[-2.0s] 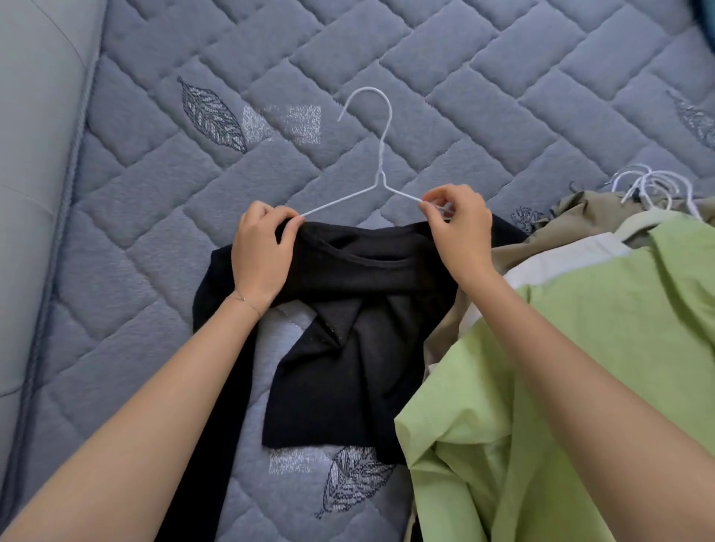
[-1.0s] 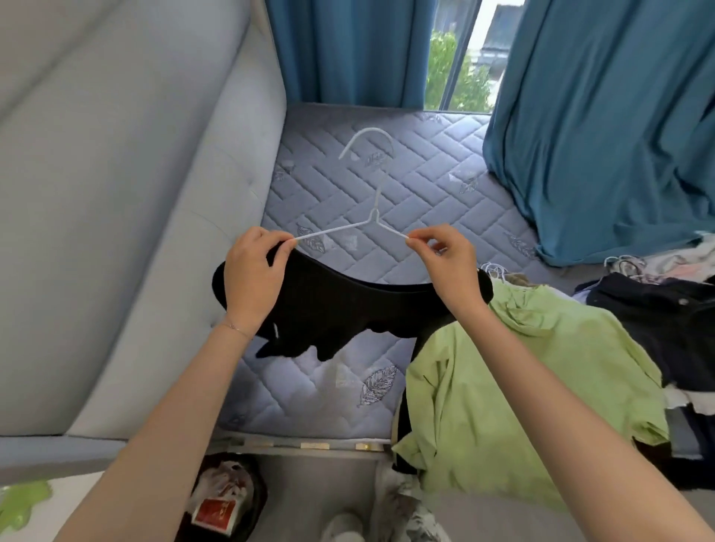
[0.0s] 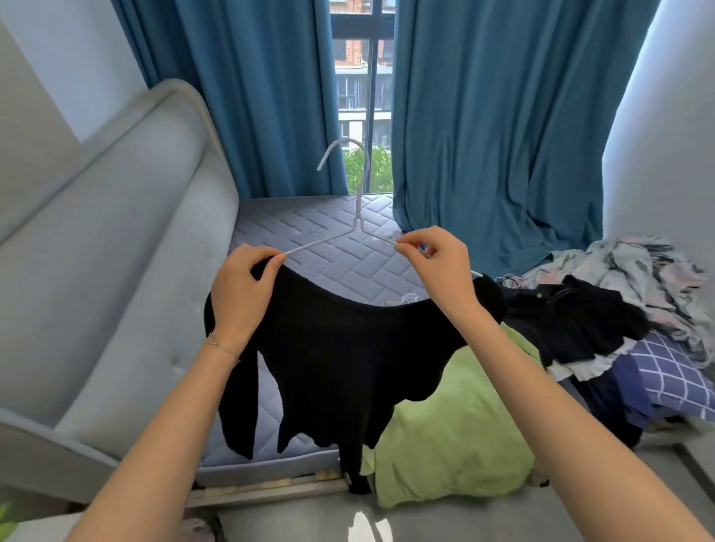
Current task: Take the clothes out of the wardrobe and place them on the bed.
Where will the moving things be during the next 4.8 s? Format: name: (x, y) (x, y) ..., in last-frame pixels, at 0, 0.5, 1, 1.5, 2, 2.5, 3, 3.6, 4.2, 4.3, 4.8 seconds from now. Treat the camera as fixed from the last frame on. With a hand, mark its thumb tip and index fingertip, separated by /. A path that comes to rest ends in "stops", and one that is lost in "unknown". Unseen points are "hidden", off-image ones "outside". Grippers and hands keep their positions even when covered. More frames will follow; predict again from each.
black long-sleeve top on white hanger: (341, 352) (476, 355) (453, 350) (438, 367) (436, 380) (425, 372) stops
left hand: (285, 256)/(287, 258) (407, 283)/(406, 285) (409, 291)/(411, 296) (399, 311)/(398, 315) (401, 322)/(400, 321) (442, 308)/(439, 298) (524, 292)/(510, 279) (539, 287)/(526, 277) (521, 288)/(513, 282) (518, 291)/(509, 285) (514, 295)/(505, 291)
right hand: (404, 245)/(402, 245) (512, 263)/(512, 264) (473, 277)/(474, 279) (448, 301)/(448, 303) (451, 315)/(449, 308) (494, 306)/(495, 295) (567, 300)/(564, 285) (586, 291)/(581, 278) (543, 286)/(539, 278) (539, 286)/(537, 279) (533, 288)/(533, 284)

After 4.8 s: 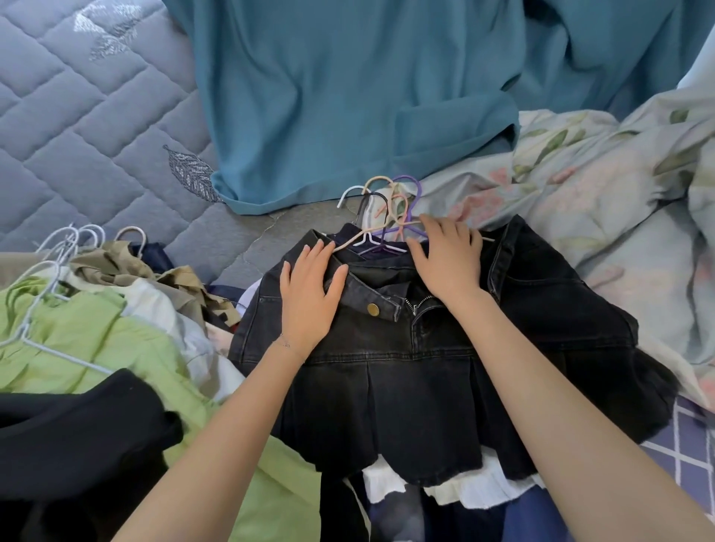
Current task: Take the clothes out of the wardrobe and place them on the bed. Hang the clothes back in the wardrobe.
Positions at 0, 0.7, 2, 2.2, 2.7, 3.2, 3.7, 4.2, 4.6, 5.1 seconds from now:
black denim skirt on peach hanger: (425, 352) (410, 416) (188, 494) (236, 435) (255, 420) (255, 422) (191, 521) hidden hidden hidden
white ruffled skirt on dark purple hanger: (469, 487) (469, 487) (469, 487) (469, 487) (469, 487) (437, 380) (491, 531) hidden hidden hidden
left hand: (340, 265)/(333, 242) (364, 309)/(395, 319) (65, 332)/(120, 339) (157, 314)/(186, 315) (207, 304)/(230, 299) (205, 315)/(227, 309) outside unknown
right hand: (414, 236)/(426, 218) (408, 324)/(410, 327) (383, 343)/(397, 299) (387, 306)/(400, 270) (405, 279)/(422, 249) (402, 300)/(423, 284) (440, 312)/(494, 373) unknown

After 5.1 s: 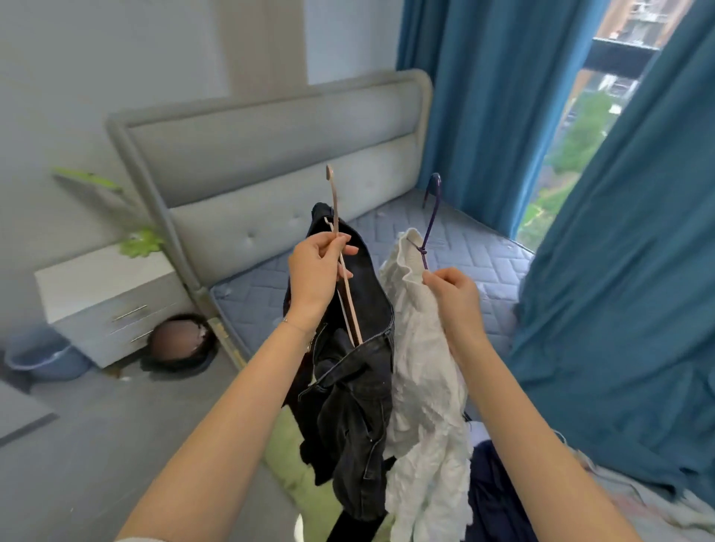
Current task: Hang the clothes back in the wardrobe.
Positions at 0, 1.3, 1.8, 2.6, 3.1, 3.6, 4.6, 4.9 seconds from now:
black denim skirt on peach hanger: (352, 380) outside outside outside outside outside hidden hidden
white ruffled skirt on dark purple hanger: (425, 391) outside outside outside outside outside outside outside
left hand: (340, 237)/(347, 238) outside outside outside unknown
right hand: (422, 274)/(427, 284) outside outside outside outside outside unknown

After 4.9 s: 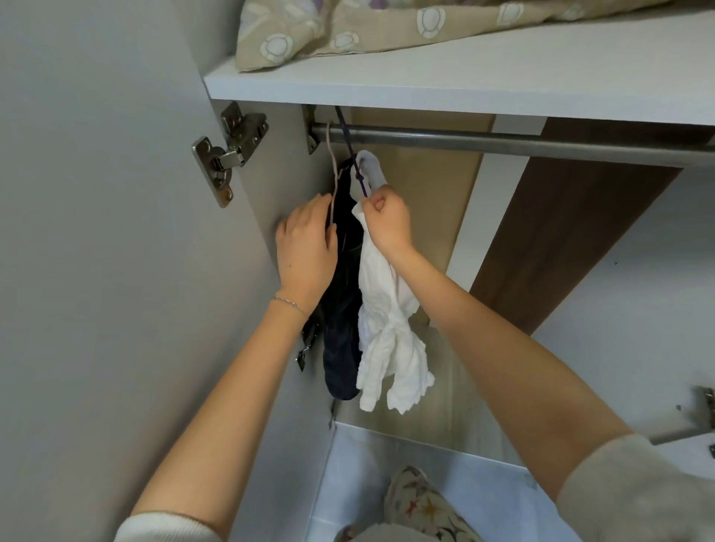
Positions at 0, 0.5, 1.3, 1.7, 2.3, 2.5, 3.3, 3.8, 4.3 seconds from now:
white ruffled skirt on dark purple hanger: (387, 307) (371, 299) (363, 305) (365, 299) (365, 299) (365, 299) (365, 299) hidden hidden
left hand: (326, 229)/(326, 200) (326, 248)/(326, 223) (322, 250)/(321, 223) (331, 275)/(330, 249) (251, 478)/(236, 426) outside unknown
right hand: (369, 204)/(372, 210) (362, 206)/(363, 215) (340, 215)/(347, 217) (378, 265)/(379, 244) (340, 449)/(332, 391) outside/(262, 518) unknown

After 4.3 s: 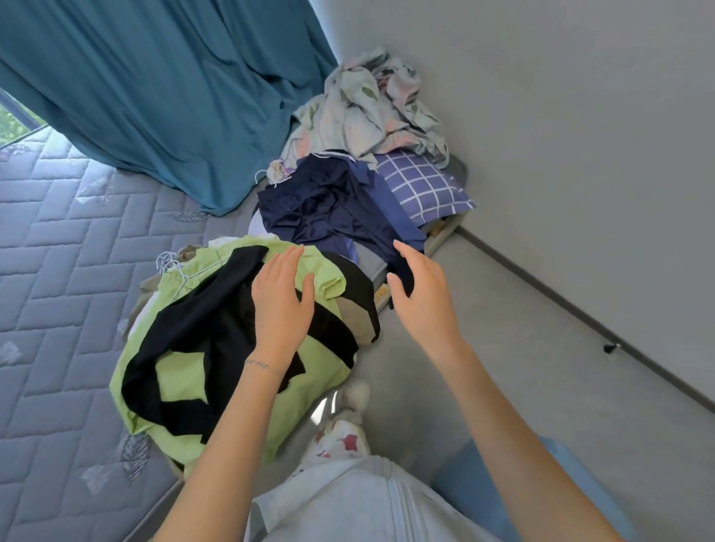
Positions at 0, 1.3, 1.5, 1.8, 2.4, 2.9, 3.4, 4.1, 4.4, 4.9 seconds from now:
navy white-striped track pants on white hanger: (324, 207) (324, 207) (324, 207) (324, 207) (322, 203) (328, 199) (331, 216) (331, 219) (333, 221) (338, 199)
blue pants on pink hanger: (391, 212) (391, 212) (391, 212) (391, 212) (391, 212) (391, 212) (391, 212) (367, 208) (369, 210) (354, 198)
left hand: (307, 275)/(300, 248) (294, 189)/(281, 182) (291, 200)/(278, 193) (295, 200)/(284, 195) (297, 184)/(290, 184) (299, 174)/(300, 184) (300, 198)/(303, 204) (301, 198)/(303, 208) (300, 202)/(303, 208) (295, 181)/(298, 190)
right hand: (391, 273)/(395, 240) (315, 169)/(306, 160) (302, 179)/(295, 169) (303, 179)/(301, 172) (301, 173)/(301, 171) (309, 178)/(307, 176) (308, 171)/(303, 159) (311, 173)/(306, 167) (311, 173)/(313, 174) (310, 153)/(318, 159)

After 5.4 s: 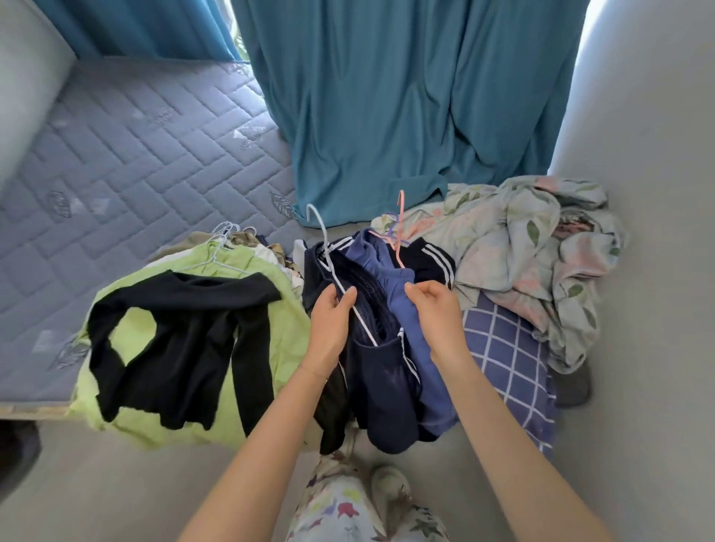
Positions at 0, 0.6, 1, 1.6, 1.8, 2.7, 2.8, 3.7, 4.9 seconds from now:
navy white-striped track pants on white hanger: (374, 363) (401, 519) outside hidden hidden hidden hidden hidden hidden
blue pants on pink hanger: (419, 346) outside hidden hidden hidden hidden hidden hidden hidden
left hand: (357, 284)/(356, 296) (344, 350)/(340, 342) outside unknown
right hand: (409, 283)/(407, 299) (420, 326)/(409, 333) (91, 462)/(98, 483) unknown

